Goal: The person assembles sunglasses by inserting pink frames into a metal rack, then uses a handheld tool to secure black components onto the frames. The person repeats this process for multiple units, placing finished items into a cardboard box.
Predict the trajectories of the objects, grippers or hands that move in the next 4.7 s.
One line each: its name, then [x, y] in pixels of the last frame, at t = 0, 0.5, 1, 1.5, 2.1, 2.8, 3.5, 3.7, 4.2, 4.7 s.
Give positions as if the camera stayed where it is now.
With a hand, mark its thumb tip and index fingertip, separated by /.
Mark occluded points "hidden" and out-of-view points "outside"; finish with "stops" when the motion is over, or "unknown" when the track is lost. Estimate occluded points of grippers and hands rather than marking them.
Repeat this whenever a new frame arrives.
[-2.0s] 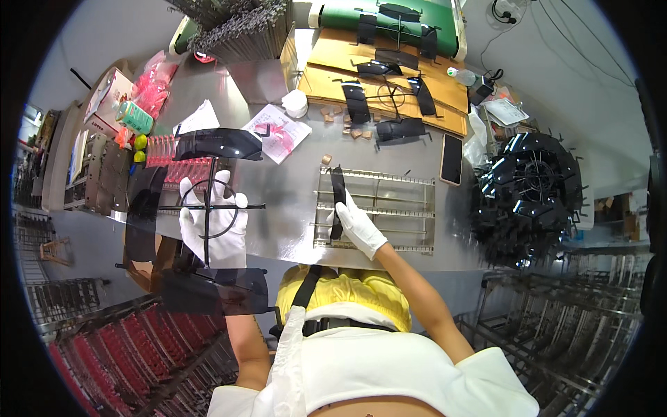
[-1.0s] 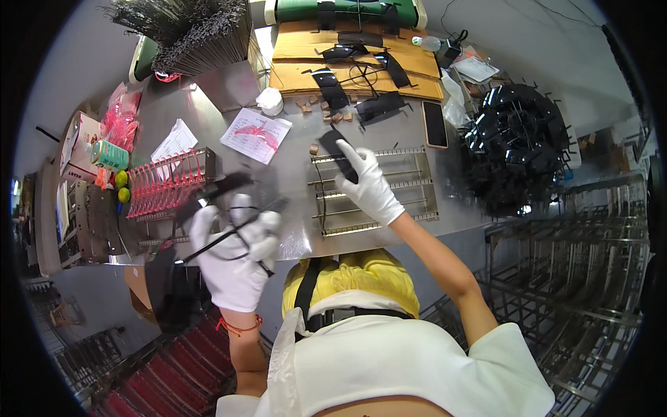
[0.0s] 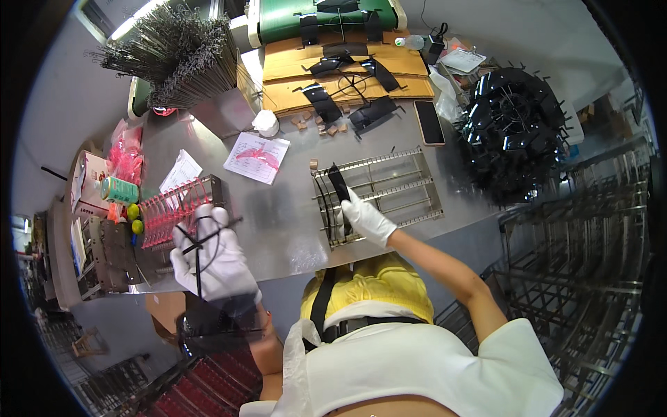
black cross-shaped lens holder: [198, 245] [214, 271] [227, 254] [211, 232] hidden hidden hidden hidden hidden hidden
black cross-shaped lens holder: [341, 23] [341, 23] [341, 23] [341, 23] [341, 23] [347, 15] [342, 138] [244, 179] [233, 219] [314, 205]
dark curved lens: [221, 320] [279, 234] [330, 176] [342, 202] [341, 203] [340, 204] [340, 204] [340, 204] [340, 204] hidden
dark curved lens: [345, 49] [345, 49] [345, 49] [345, 49] [345, 49] [348, 45] [363, 128] [369, 175] [344, 190] hidden
dark curved lens: hidden hidden hidden hidden hidden hidden [294, 90] [185, 122] [246, 166] [322, 169]
dark curved lens: [338, 5] [338, 5] [338, 5] [338, 5] [338, 5] outside [400, 96] [163, 218] [170, 219] [241, 174]
dark curved lens: hidden hidden hidden hidden hidden hidden [402, 192] [297, 263] [228, 297] [266, 255]
left hand: [174, 246]/[189, 224] [192, 292]/[152, 262] [234, 247]/[205, 224] [194, 241]/[182, 216] [352, 165]/[326, 141] [290, 276]/[270, 270] [346, 158]/[308, 124] [223, 161]/[225, 144] [203, 224]/[222, 184] [287, 188]/[326, 186]
right hand: [342, 203]/[339, 183] [327, 200]/[341, 194] [341, 201]/[341, 176] [336, 203]/[350, 189] [433, 29]/[429, 29] [370, 29]/[387, 13] [341, 195]/[339, 174] [364, 193]/[363, 174] [350, 212]/[355, 189] [331, 188]/[322, 165]

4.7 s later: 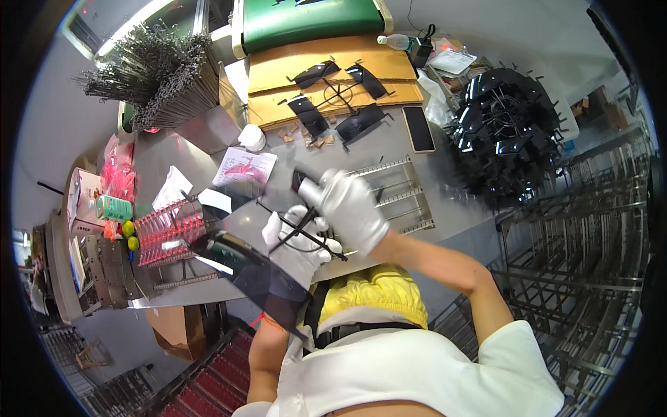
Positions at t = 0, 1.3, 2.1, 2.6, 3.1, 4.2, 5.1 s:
black cross-shaped lens holder: [297, 229] [215, 272] [208, 245] [126, 295] hidden hidden hidden
black cross-shaped lens holder: [338, 93] [338, 93] [338, 93] [338, 93] [343, 91] [338, 151] [303, 212]
dark curved lens: [307, 188] [335, 218] hidden hidden hidden hidden hidden
dark curved lens: [224, 200] [346, 202] [338, 216] hidden hidden hidden hidden
dark curved lens: [255, 276] [190, 321] [349, 206] [344, 219] hidden hidden hidden
dark curved lens: [361, 123] [361, 123] [361, 123] [361, 123] [371, 112] hidden hidden
dark curved lens: [308, 116] [308, 116] [308, 116] [308, 116] [313, 113] hidden [316, 177]
dark curved lens: [315, 73] [315, 73] [315, 73] [315, 73] [318, 75] hidden [238, 181]
dark curved lens: [367, 80] [367, 80] [367, 80] [367, 80] [374, 75] [358, 132] [256, 263]
left hand: [271, 211]/[310, 207] [198, 262]/[227, 231] [215, 242]/[170, 217] [118, 286]/[113, 271] [419, 180]/[423, 162] [341, 148]/[309, 119] [266, 193]/[301, 183]
right hand: [318, 206]/[307, 184] [352, 220]/[349, 218] [355, 225]/[358, 204] [365, 143]/[364, 143] [368, 123]/[375, 124] [350, 160]/[347, 132] [341, 179]/[331, 157]

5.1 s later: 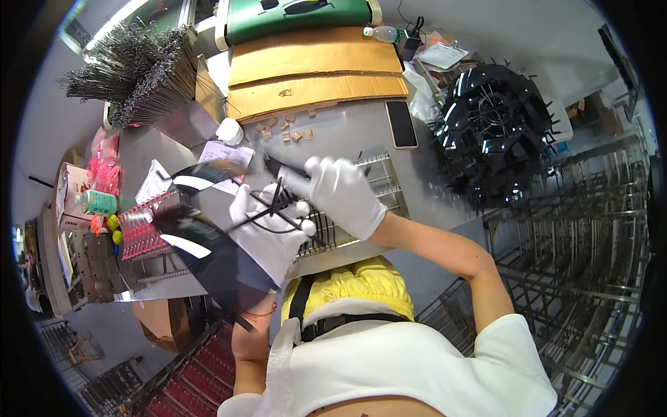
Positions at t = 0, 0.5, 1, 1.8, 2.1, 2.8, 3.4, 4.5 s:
black cross-shaped lens holder: [271, 211] [241, 238] [273, 254] [273, 208] [193, 221] hidden hidden hidden
black cross-shaped lens holder: outside outside outside outside outside outside [295, 1] [227, 196]
dark curved lens: [289, 173] [337, 199] hidden hidden hidden hidden hidden hidden
dark curved lens: [203, 179] [221, 180] [310, 177] hidden hidden hidden hidden hidden
dark curved lens: [214, 266] [172, 285] [217, 289] [288, 175] [355, 184] hidden hidden hidden
dark curved lens: [306, 6] [306, 6] [306, 6] [306, 6] [306, 6] [306, 6] [304, 19] [338, 147]
dark curved lens: outside outside outside outside outside outside [265, 9] [224, 130]
dark curved lens: outside outside outside outside outside outside outside [138, 208]
dark curved lens: outside outside outside outside outside outside outside [243, 293]
left hand: [232, 192]/[268, 181] [202, 222]/[253, 204] [251, 241]/[280, 238] [274, 223]/[263, 206] [194, 215]/[164, 198] [456, 135]/[457, 114] [354, 227]/[350, 195] [242, 187]/[235, 160]
right hand: [314, 176]/[303, 153] [338, 218]/[342, 214] [328, 191]/[307, 181] [298, 212]/[289, 174] [357, 207]/[355, 197] [369, 166]/[365, 166] [309, 18]/[307, 16] [344, 176]/[332, 152]

